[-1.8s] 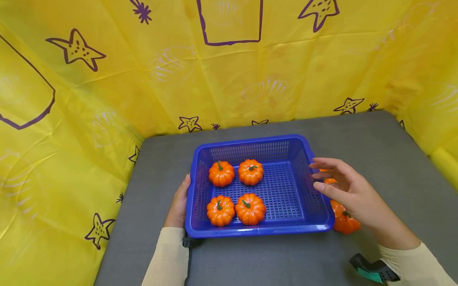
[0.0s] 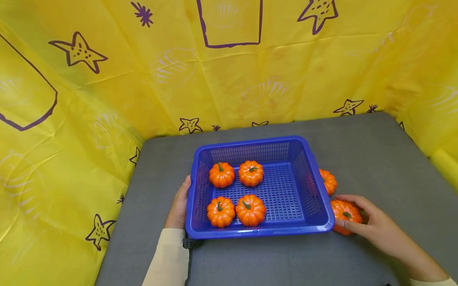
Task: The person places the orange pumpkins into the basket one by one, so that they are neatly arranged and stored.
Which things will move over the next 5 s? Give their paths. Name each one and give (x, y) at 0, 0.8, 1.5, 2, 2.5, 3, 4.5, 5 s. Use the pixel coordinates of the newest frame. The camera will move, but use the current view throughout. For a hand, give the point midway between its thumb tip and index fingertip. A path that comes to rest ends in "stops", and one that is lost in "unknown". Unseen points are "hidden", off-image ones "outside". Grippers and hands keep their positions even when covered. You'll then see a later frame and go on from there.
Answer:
small orange pumpkin: (346, 218) (346, 214) (353, 204) (355, 194) (349, 185) (334, 180) (292, 175) (284, 172)
right hand: (338, 211) (344, 207) (354, 196) (357, 187) (351, 178) (336, 173) (287, 171) (278, 167)

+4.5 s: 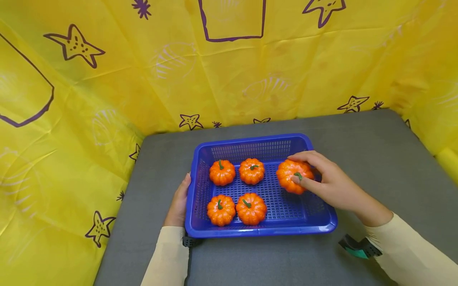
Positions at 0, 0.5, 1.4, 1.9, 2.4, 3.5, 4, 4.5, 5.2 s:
small orange pumpkin: (295, 176) (286, 172) (285, 173) (284, 172) (282, 170) stops
right hand: (289, 170) (280, 166) (278, 172) (276, 172) (274, 170) (278, 158) (294, 144) (313, 139) (329, 155)

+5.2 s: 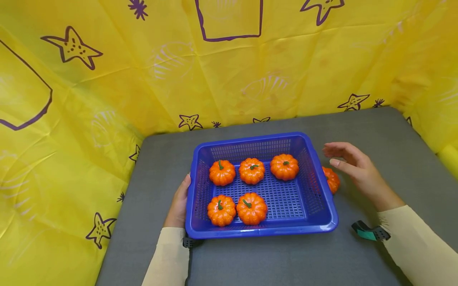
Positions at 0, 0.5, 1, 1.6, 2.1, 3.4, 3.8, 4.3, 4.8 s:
small orange pumpkin: (330, 180) (330, 180) (330, 179) (331, 180) (332, 181) (341, 172) (342, 171) (334, 172) (319, 180)
right hand: (329, 154) (323, 168) (322, 176) (323, 175) (326, 173) (341, 163) (342, 162) (333, 164) (319, 174)

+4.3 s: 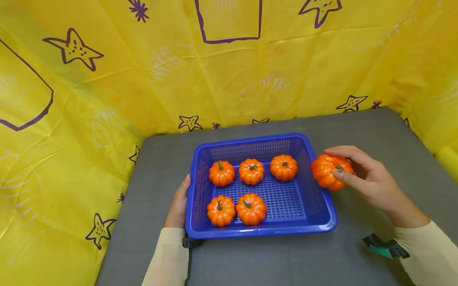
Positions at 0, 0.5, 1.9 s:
small orange pumpkin: (332, 172) (317, 180) (286, 201)
right hand: (332, 165) (318, 174) (280, 199)

